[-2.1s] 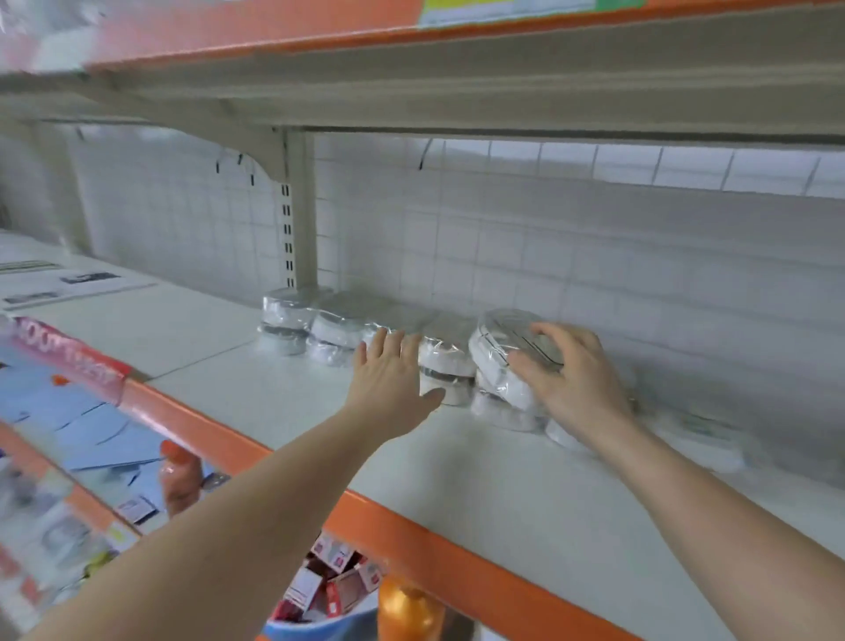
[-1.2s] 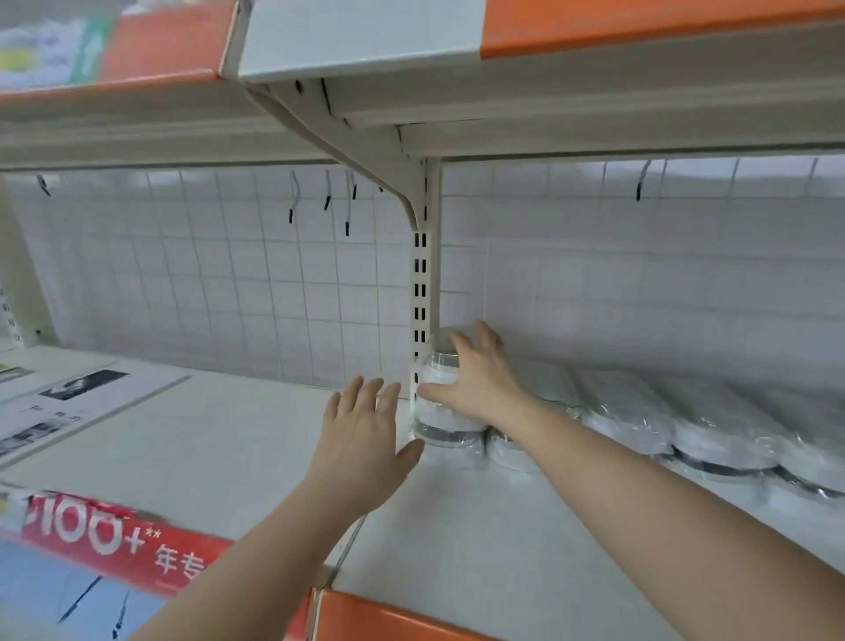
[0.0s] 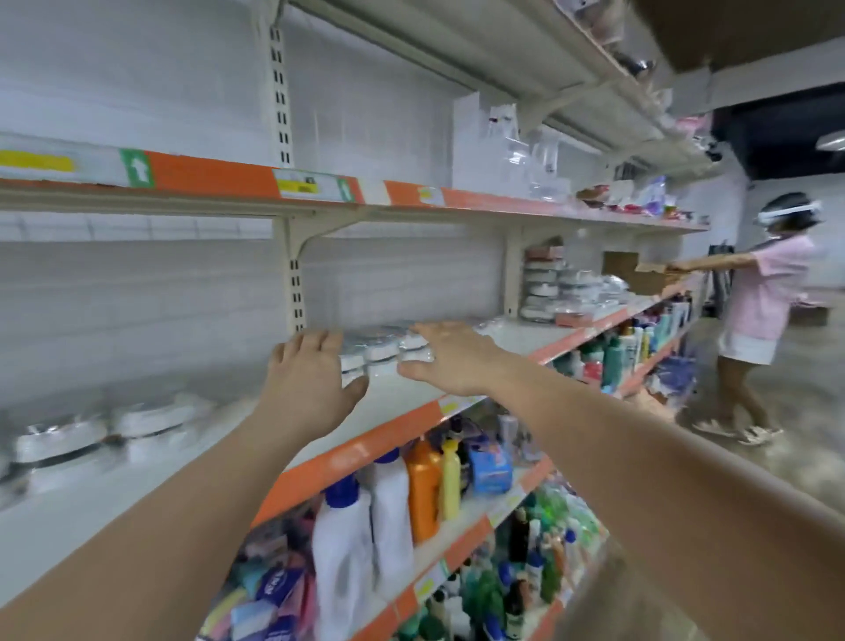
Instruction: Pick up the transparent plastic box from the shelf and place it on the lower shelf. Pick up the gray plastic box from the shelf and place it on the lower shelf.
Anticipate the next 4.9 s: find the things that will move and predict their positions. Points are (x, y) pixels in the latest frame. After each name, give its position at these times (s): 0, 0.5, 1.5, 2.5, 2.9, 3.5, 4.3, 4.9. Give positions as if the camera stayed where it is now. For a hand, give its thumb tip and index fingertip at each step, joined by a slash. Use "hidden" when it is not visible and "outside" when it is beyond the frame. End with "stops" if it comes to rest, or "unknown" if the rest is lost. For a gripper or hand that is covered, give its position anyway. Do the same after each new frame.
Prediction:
white soap box with mauve lid: hidden hidden (571, 301) (488, 302) (453, 316) (455, 321) stops
left hand: (368, 366)/(340, 316) (541, 327)/(523, 297) (558, 317)/(543, 307) (498, 317)/(477, 311) (471, 325)/(449, 317) (467, 315)/(455, 301) (552, 316)/(551, 308) (527, 299)/(533, 303)
right hand: (393, 361)/(409, 318) (565, 338)/(567, 308) (581, 301)/(578, 286) (503, 298)/(495, 288) (465, 314)/(459, 305) (473, 321)/(459, 310) (573, 325)/(560, 306) (564, 319)/(560, 312)

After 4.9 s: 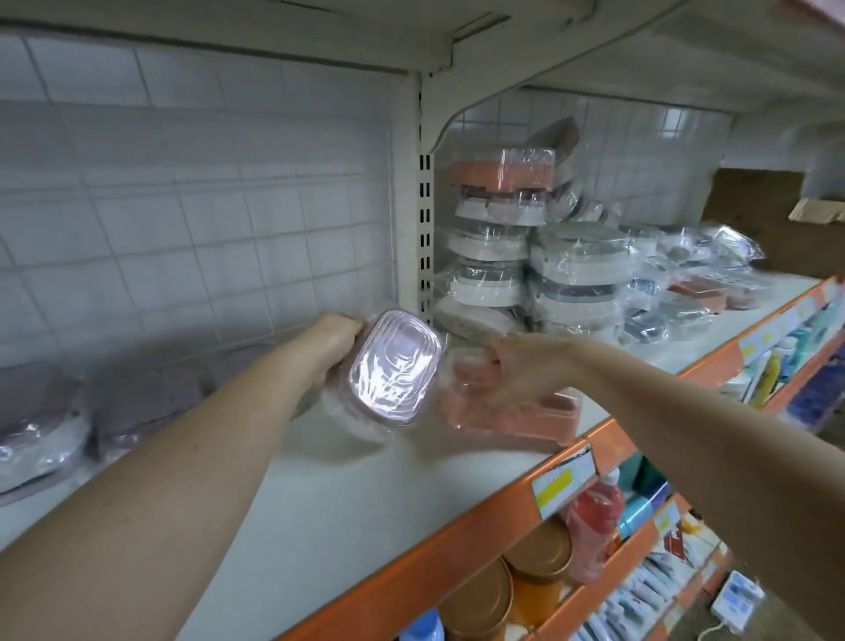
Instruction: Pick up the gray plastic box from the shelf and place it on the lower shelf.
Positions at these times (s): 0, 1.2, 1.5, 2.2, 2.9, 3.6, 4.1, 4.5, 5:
white soap box with mauve lid: (391, 366) (278, 377) (138, 381) (142, 376) (139, 391) (139, 391) (139, 391) (139, 391) hidden
pink box with clear lid: (512, 400) (381, 329) (307, 341) (303, 347) (397, 327) (432, 297) (190, 378) hidden hidden
white soap box with gray-green lid: (581, 254) (581, 254) (581, 254) (581, 254) (581, 254) (610, 220) (371, 293) hidden hidden
left hand: (373, 325)/(379, 344) (323, 368)/(256, 322) (197, 371)/(120, 351) (185, 356)/(129, 342) (424, 347)/(359, 275) (450, 304)/(365, 251) (218, 389)/(27, 334) unknown
right hand: (467, 412)/(484, 367) (353, 335)/(380, 277) (269, 357)/(298, 290) (264, 356)/(293, 297) (440, 324)/(427, 245) (599, 235)/(597, 182) (375, 363)/(360, 284) unknown

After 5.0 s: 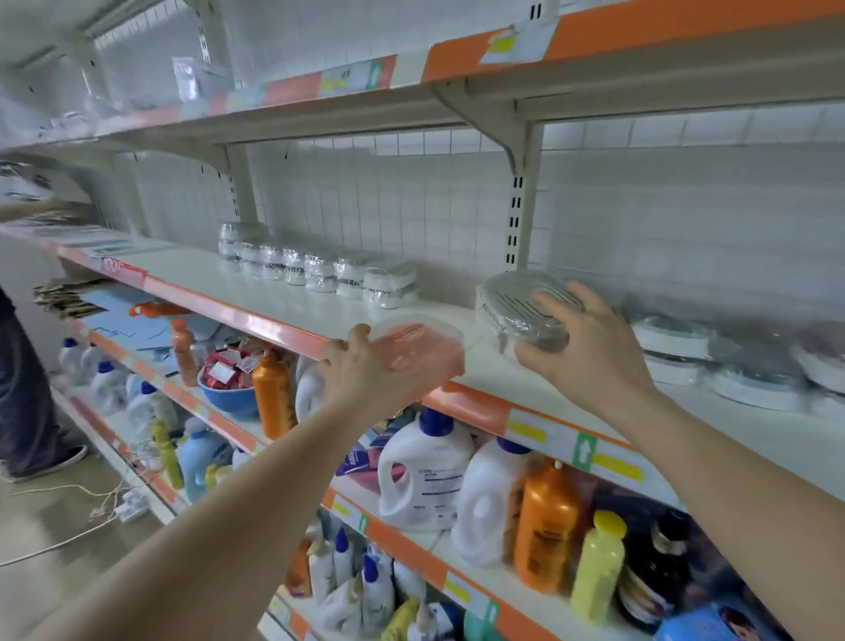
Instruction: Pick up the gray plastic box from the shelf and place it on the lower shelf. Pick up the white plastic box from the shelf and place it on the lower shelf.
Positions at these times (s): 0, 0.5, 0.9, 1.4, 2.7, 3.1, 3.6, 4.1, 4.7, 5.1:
pink box with clear lid: (416, 354) (416, 324) (423, 321) (468, 308) hidden hidden (458, 307) stops
white soap box with gray-green lid: (526, 313) (448, 261) (434, 244) (438, 243) (229, 218) (230, 226) (215, 220) hidden hidden hidden
left hand: (444, 355)/(370, 321) (425, 320)/(387, 301) (408, 337)/(418, 303) (465, 324)/(464, 289) (217, 258)/(223, 239) (215, 258)/(222, 241) (263, 241)/(272, 220) (393, 275)/(421, 231) outside outside
right hand: (514, 343)/(528, 289) (445, 276)/(460, 246) (444, 260)/(462, 232) (452, 264)/(472, 234) (240, 222)/(261, 215) (246, 234)/(262, 226) (286, 228)/(304, 214) (419, 274)/(470, 243) outside unknown

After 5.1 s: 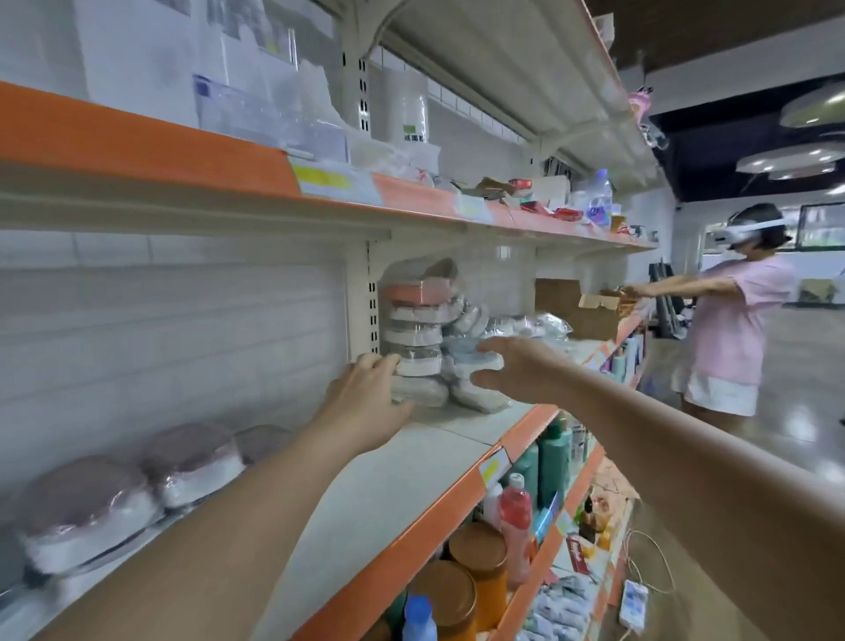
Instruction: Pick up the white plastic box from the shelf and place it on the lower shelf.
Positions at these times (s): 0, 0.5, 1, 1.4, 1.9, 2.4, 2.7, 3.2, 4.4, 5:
pink box with clear lid: (419, 291) (416, 295) (420, 294) (443, 310) (401, 340) (344, 369) (247, 405) outside outside hidden
white soap box with blue-gray lid: (469, 354) (469, 354) (469, 354) (469, 354) (464, 348) (421, 351) (345, 371) (168, 556) outside outside
left hand: (414, 393)/(402, 353) (424, 334)/(408, 310) (432, 305)/(396, 285) (476, 316)/(441, 310) (425, 343)/(381, 321) (370, 372)/(312, 348) (306, 407)/(200, 384) outside unknown
right hand: (470, 372)/(474, 342) (430, 290)/(440, 276) (447, 286)/(443, 266) (483, 306)/(452, 298) (454, 352)/(471, 340) (417, 353)/(423, 325) (343, 385)/(344, 344) (156, 583)/(162, 488) outside outside

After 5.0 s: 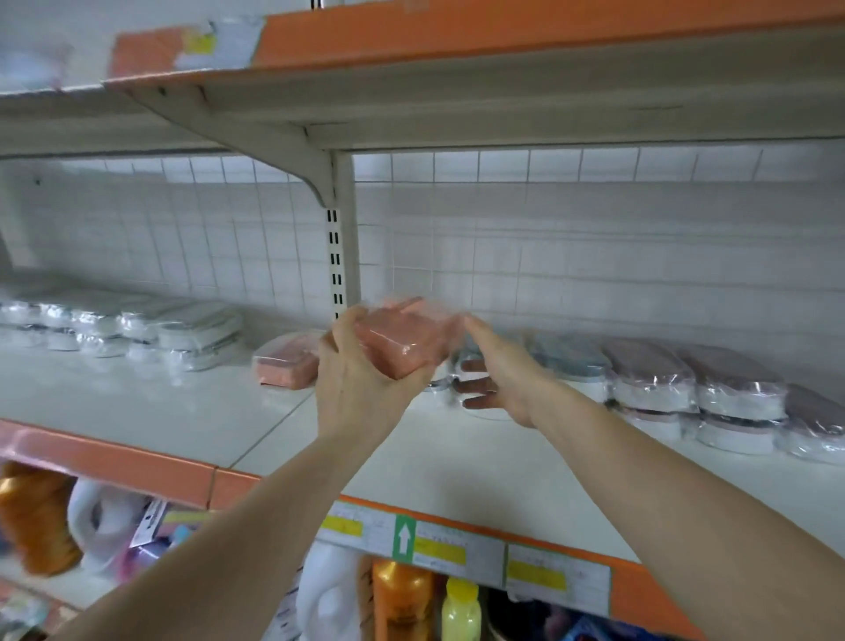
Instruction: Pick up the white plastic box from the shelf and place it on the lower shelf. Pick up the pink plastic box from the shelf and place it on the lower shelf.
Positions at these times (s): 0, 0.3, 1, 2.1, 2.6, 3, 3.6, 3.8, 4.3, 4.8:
pink box with clear lid: (407, 338) (356, 347) (182, 324) (230, 349) stops
left hand: (434, 367)/(367, 305) (340, 320)/(307, 307) (150, 319)/(179, 327) (159, 369)/(198, 353) (180, 364)/(193, 341) (257, 332)/(269, 289) outside unknown
right hand: (456, 315)/(448, 346) (363, 309)/(356, 315) (159, 334)/(208, 301) (219, 354)/(250, 331) (214, 351)/(248, 328) (297, 354)/(341, 315) unknown

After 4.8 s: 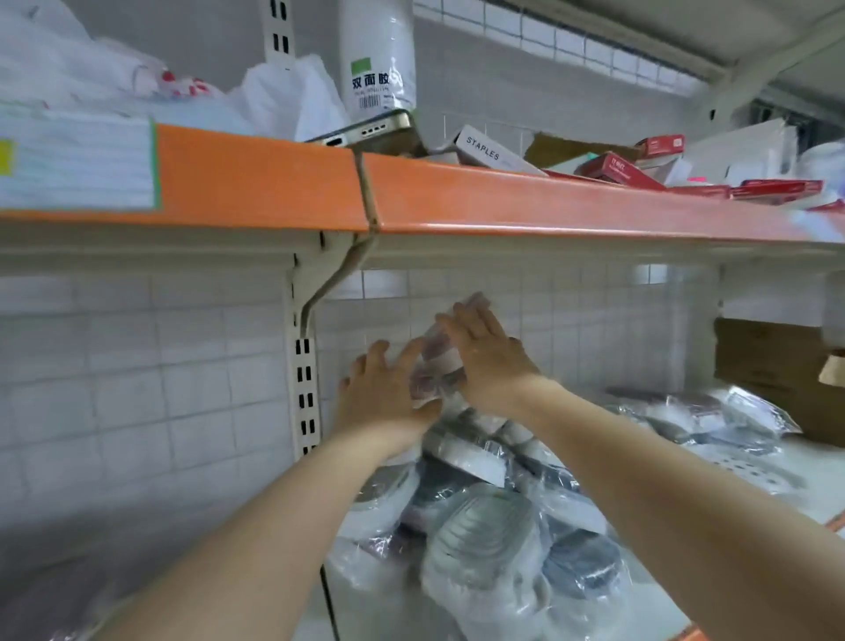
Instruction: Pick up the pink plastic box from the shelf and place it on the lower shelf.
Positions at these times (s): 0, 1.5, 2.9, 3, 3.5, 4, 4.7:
white soap box with mauve lid: (420, 381) (331, 416) hidden hidden outside outside outside
white soap box with mauve lid: (457, 330) (441, 361) hidden outside outside (44, 575) (4, 593)
left hand: (441, 394)/(422, 329) (363, 460)/(340, 402) unknown
right hand: (453, 375)/(438, 311) (419, 404)/(445, 341) unknown

